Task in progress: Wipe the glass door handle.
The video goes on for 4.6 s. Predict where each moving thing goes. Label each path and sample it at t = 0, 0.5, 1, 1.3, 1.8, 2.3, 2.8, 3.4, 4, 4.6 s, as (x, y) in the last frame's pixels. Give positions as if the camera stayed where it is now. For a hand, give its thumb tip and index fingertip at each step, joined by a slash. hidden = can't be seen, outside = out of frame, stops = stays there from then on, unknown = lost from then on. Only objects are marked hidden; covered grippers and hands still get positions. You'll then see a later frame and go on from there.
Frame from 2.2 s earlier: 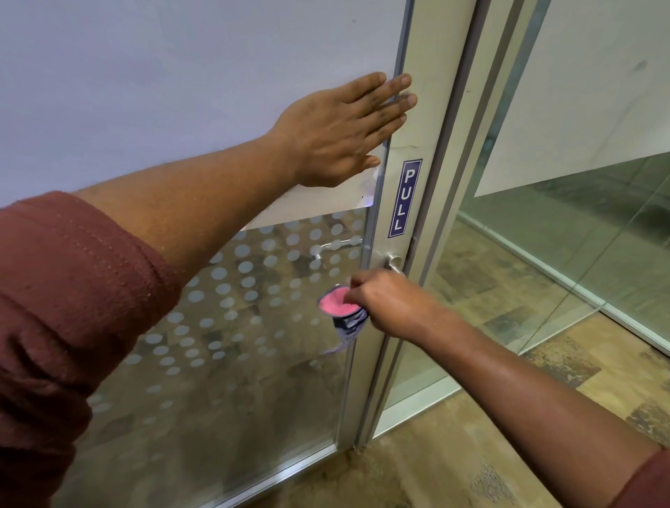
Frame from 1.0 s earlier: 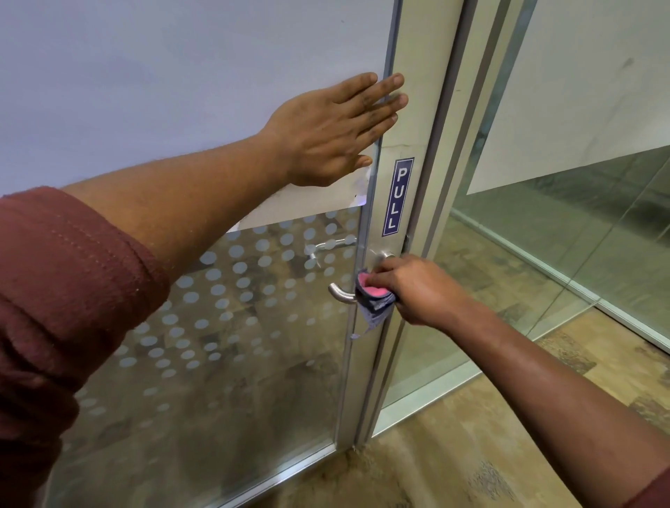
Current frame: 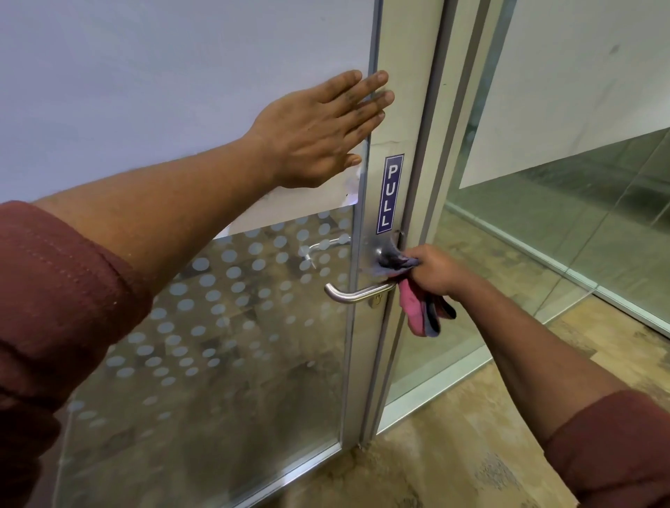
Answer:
pink and grey cleaning rag: (416, 296) (386, 327) (342, 336) (343, 344) (410, 279) (421, 310) (411, 258) (470, 272) (479, 288) (429, 272)
left hand: (365, 159)/(392, 104) (366, 159)/(394, 104) (367, 157)/(395, 102) (365, 160)/(394, 104) (366, 157)/(392, 101) (366, 157)/(394, 103) (367, 157)/(395, 102) (409, 169)/(417, 115) (469, 292)/(446, 291) (400, 283)/(379, 281)
right hand: (413, 271)/(403, 279) (388, 306)/(388, 301) (355, 313)/(351, 319) (337, 312)/(327, 314) (400, 266)/(390, 273) (397, 301)/(390, 302) (418, 242)/(402, 237) (454, 248)/(458, 255) (462, 263)/(449, 238) (424, 246)/(406, 239)

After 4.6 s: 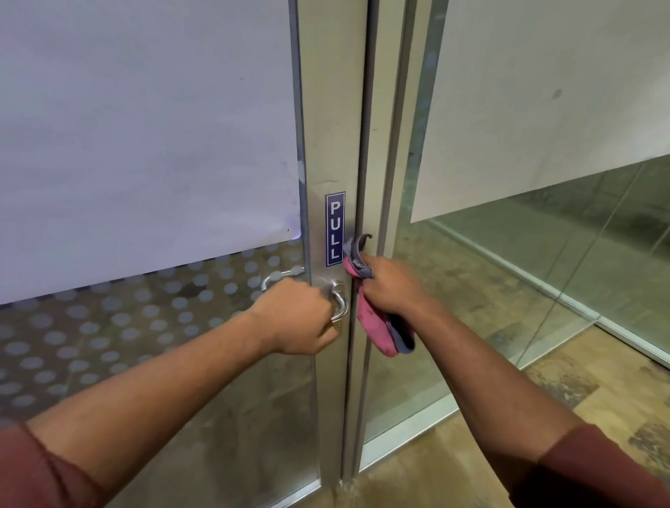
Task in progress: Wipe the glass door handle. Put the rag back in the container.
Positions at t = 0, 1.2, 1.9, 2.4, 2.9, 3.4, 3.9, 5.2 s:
pink and grey cleaning rag: (374, 306) (626, 329) outside outside outside outside hidden hidden
left hand: (335, 317)/(313, 315) (600, 295)/(606, 309) outside outside outside outside outside unknown
right hand: (369, 280)/(353, 272) (626, 301)/(620, 295) outside outside outside outside unknown

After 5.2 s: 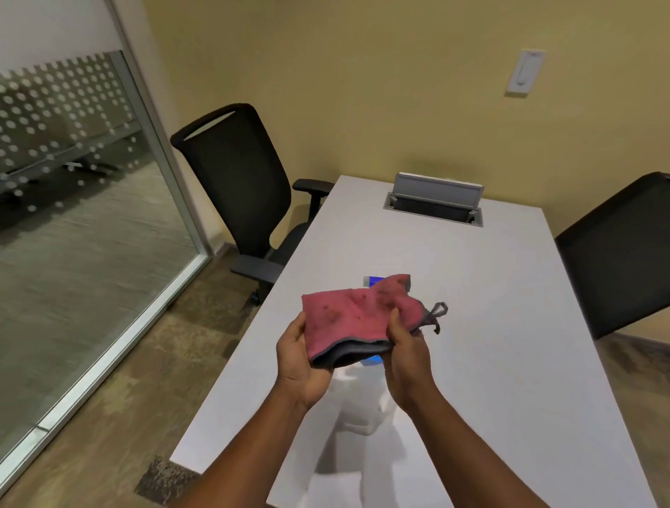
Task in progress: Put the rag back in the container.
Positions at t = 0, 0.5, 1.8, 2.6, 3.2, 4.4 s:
pink and grey cleaning rag: (358, 319) (347, 330) (329, 345) (364, 349) (365, 366) (367, 378)
left hand: (308, 313)/(331, 308) (304, 319)/(326, 318) (321, 323)/(338, 325) (340, 309)/(355, 320) (346, 350)/(346, 327) (352, 388)/(351, 384)
right hand: (391, 308)/(380, 304) (361, 320)/(356, 312) (337, 312)/(350, 286) (393, 335)/(381, 334) (389, 369)/(385, 374) (379, 397)/(373, 378)

